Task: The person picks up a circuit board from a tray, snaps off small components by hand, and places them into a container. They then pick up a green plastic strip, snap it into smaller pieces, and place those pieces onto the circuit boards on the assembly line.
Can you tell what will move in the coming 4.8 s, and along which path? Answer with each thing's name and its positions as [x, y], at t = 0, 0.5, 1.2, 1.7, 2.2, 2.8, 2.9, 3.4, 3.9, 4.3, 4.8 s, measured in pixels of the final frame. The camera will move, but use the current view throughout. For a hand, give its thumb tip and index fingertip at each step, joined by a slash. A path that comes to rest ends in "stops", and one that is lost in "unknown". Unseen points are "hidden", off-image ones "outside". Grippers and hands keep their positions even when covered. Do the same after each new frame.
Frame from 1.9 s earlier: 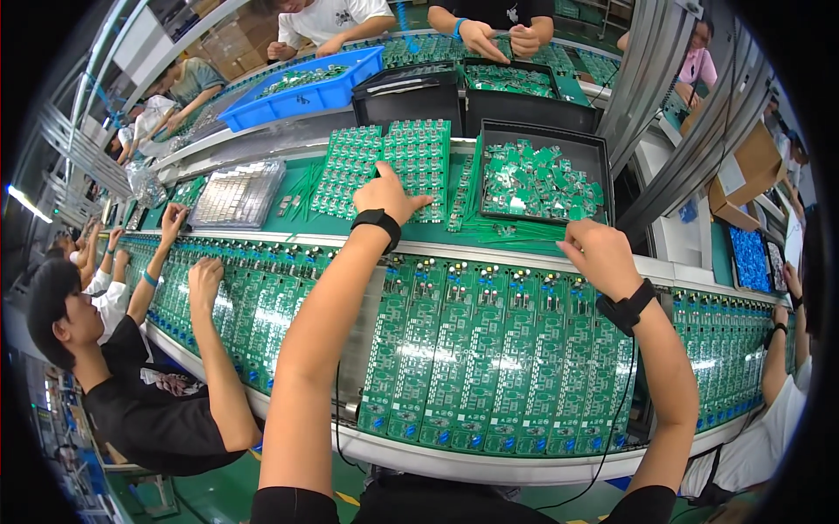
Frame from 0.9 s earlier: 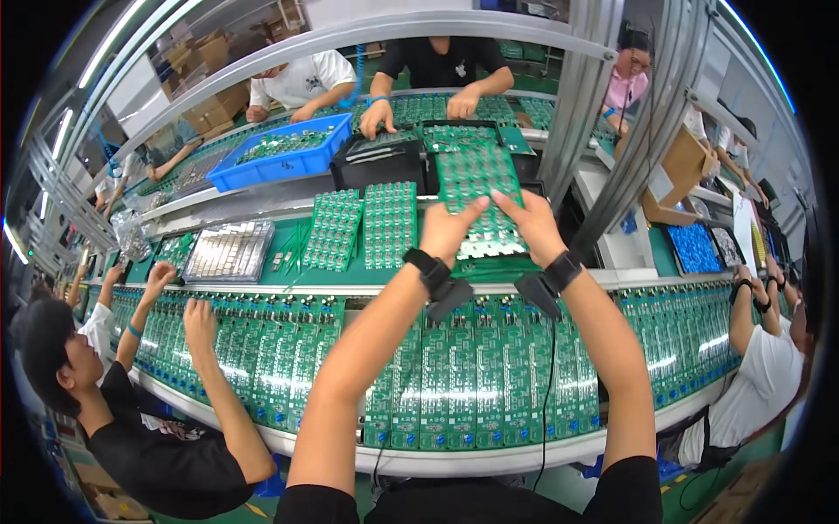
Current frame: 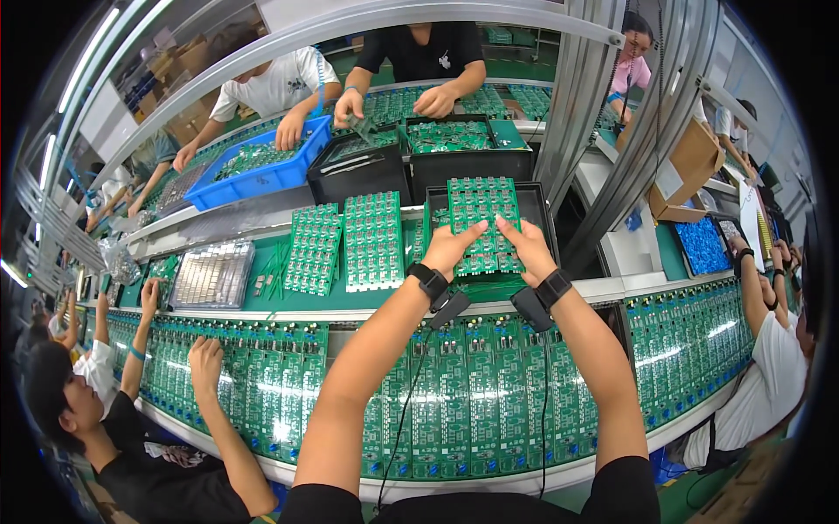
green circuit board panel: [484, 225] [485, 225] [481, 229] [495, 245] [486, 248] [483, 247] [488, 242] [528, 247] [515, 270] [524, 282] [526, 279]
left hand: [486, 225]/[486, 223] [487, 222]/[488, 213] [486, 233]/[485, 222] [493, 225]/[495, 214] [485, 232]/[488, 221] [486, 215]/[493, 211] [480, 209]/[485, 207] [461, 201]/[443, 188] [502, 206]/[497, 233] [509, 216]/[504, 248] [520, 229]/[511, 230]
right hand: [501, 223]/[496, 225] [502, 216]/[493, 220] [501, 224]/[494, 227] [511, 218]/[501, 221] [507, 222]/[498, 225] [502, 220]/[488, 218] [510, 215]/[496, 213] [526, 217]/[517, 219] [516, 222]/[505, 228] [535, 234]/[520, 237] [536, 227]/[522, 231]

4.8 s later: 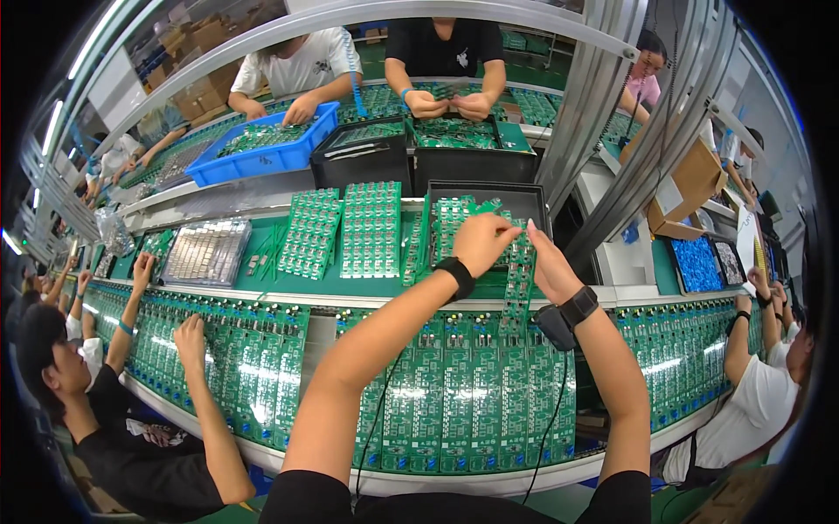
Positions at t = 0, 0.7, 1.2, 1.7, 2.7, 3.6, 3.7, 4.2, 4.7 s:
green circuit board panel: [519, 278] [528, 276] [508, 261] [507, 272] [517, 262] [528, 248] [524, 249] [524, 239] [536, 239]
left hand: [517, 228]/[508, 228] [526, 202]/[513, 236] [502, 190]/[500, 220] [512, 223]/[490, 241] [522, 223]/[502, 239] [521, 220]/[505, 236] [524, 226]/[509, 248] [522, 217]/[522, 241] [511, 213]/[500, 228]
right hand: [533, 227]/[519, 230] [532, 229]/[514, 238] [528, 218]/[511, 227] [520, 234]/[507, 244] [532, 224]/[521, 237] [542, 219]/[526, 227] [536, 223]/[520, 230] [536, 235]/[522, 247] [545, 228]/[530, 237]

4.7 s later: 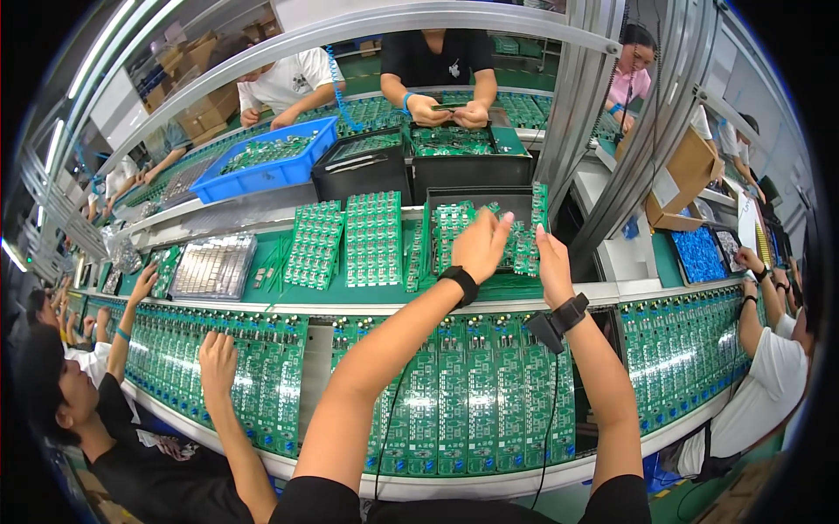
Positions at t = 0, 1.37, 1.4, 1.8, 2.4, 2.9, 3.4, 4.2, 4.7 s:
green circuit board panel: [532, 241] [533, 232] [535, 232] [509, 277] [517, 312] [519, 312] [513, 297] [512, 302] [527, 286]
left hand: [505, 217]/[496, 233] [511, 225]/[512, 253] [509, 223]/[512, 250] [513, 215]/[510, 235] [512, 243]/[508, 264] [500, 248]/[497, 267] [506, 251]/[502, 272] [506, 258]/[506, 267] [514, 258]/[527, 271]
right hand: [540, 229]/[526, 239] [536, 231]/[525, 253] [539, 231]/[527, 252] [518, 278]/[513, 299] [524, 273]/[511, 312] [519, 271]/[501, 293] [517, 277]/[502, 289] [520, 282]/[504, 296] [538, 278]/[524, 293]

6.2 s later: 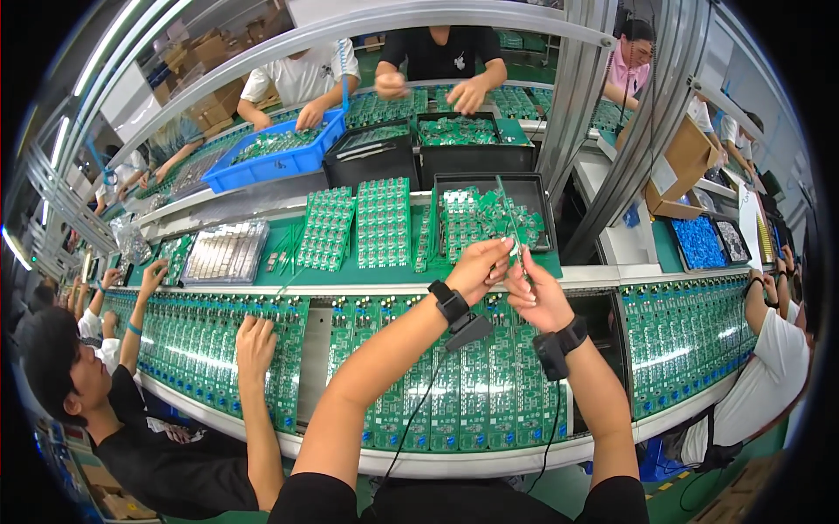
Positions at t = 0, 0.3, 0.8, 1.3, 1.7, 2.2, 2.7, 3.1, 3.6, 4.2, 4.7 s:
green circuit board panel: [511, 229] [534, 228] [516, 225] [509, 217] [472, 186] [512, 215] [517, 228] [519, 255] [537, 288] [536, 294] [499, 303]
left hand: [509, 237]/[502, 258] [510, 206]/[510, 215] [519, 235]/[517, 244] [513, 235]/[512, 248] [495, 213]/[496, 222] [499, 230]/[495, 240] [510, 232]/[515, 252] [525, 263]/[509, 261] [525, 255]/[529, 267] [523, 258]/[524, 272] [516, 253]/[505, 272]
right hand: [529, 251]/[520, 271] [540, 238]/[527, 249] [525, 250]/[513, 265] [522, 251]/[514, 266] [520, 223]/[524, 228] [504, 240]/[500, 262] [520, 238]/[508, 255] [534, 249]/[535, 271] [539, 265]/[537, 302] [535, 273]/[538, 310] [517, 272]/[514, 288]

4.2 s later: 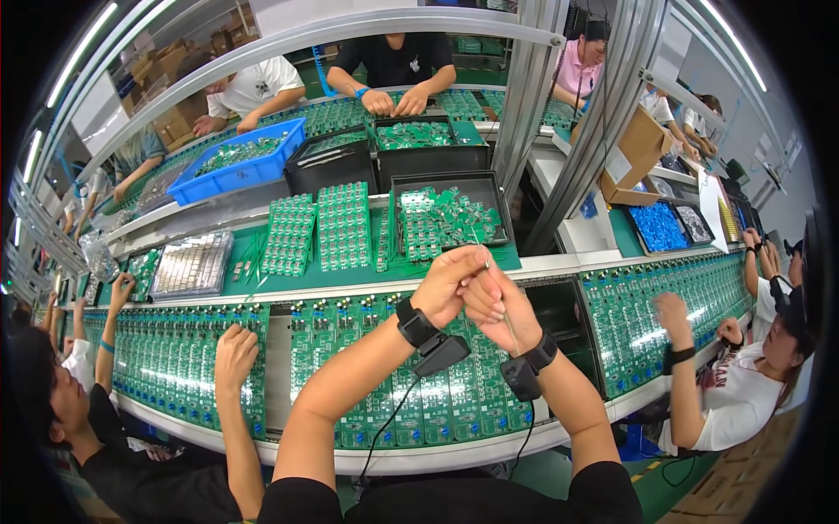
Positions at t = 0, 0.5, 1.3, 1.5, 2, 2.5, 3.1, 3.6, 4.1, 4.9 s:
green circuit board panel: [494, 282] [459, 294] [469, 326] [461, 299] hidden hidden hidden hidden hidden hidden
green circuit board half panel: [419, 225] [419, 225] [419, 225] [419, 225] [419, 225] [419, 225] [432, 212] [456, 226] [481, 254] [477, 267]
left hand: [479, 249]/[482, 262] [473, 245]/[463, 264] [476, 281]/[512, 339] [467, 267]/[499, 313] [339, 194]/[354, 209] [380, 185]/[374, 175] [397, 213]/[404, 221] [436, 215]/[429, 213] [472, 242]/[467, 242] [459, 219]/[460, 223]
right hand: [492, 261]/[497, 297] [475, 263]/[473, 279] [464, 338]/[465, 335] [464, 314]/[464, 313] [472, 204]/[481, 208] [431, 261]/[429, 243] [444, 219]/[445, 213] [489, 257]/[503, 236] [483, 229]/[477, 234] [480, 218]/[464, 226]

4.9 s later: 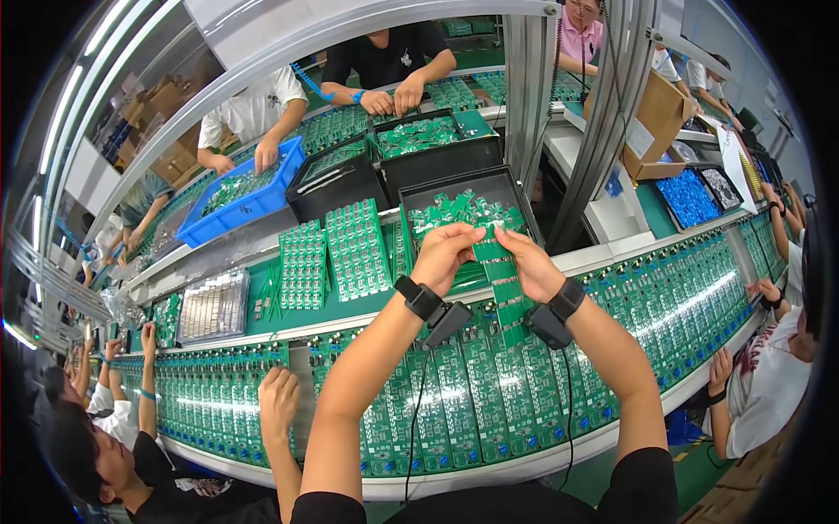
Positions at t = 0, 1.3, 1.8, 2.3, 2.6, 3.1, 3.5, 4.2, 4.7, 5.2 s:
green circuit board half panel: [503, 284] [506, 194] [496, 203] [474, 188] [476, 194] [471, 180] [494, 190] [496, 204] [493, 205] [475, 209]
left hand: [478, 231]/[480, 235] [491, 237]/[492, 244] [484, 225]/[491, 253] [486, 229]/[495, 249] [496, 221]/[512, 228] [486, 221]/[503, 212] [451, 213]/[469, 220] [470, 211]/[477, 238] [473, 214]/[473, 240] [474, 215]/[482, 244]
right hand: [501, 227]/[484, 238] [499, 224]/[497, 239] [508, 208]/[498, 234] [502, 214]/[496, 239] [510, 206]/[502, 233] [505, 195]/[497, 227] [516, 204]/[511, 236] [502, 210]/[492, 229] [498, 210]/[498, 242] [501, 206]/[497, 243]

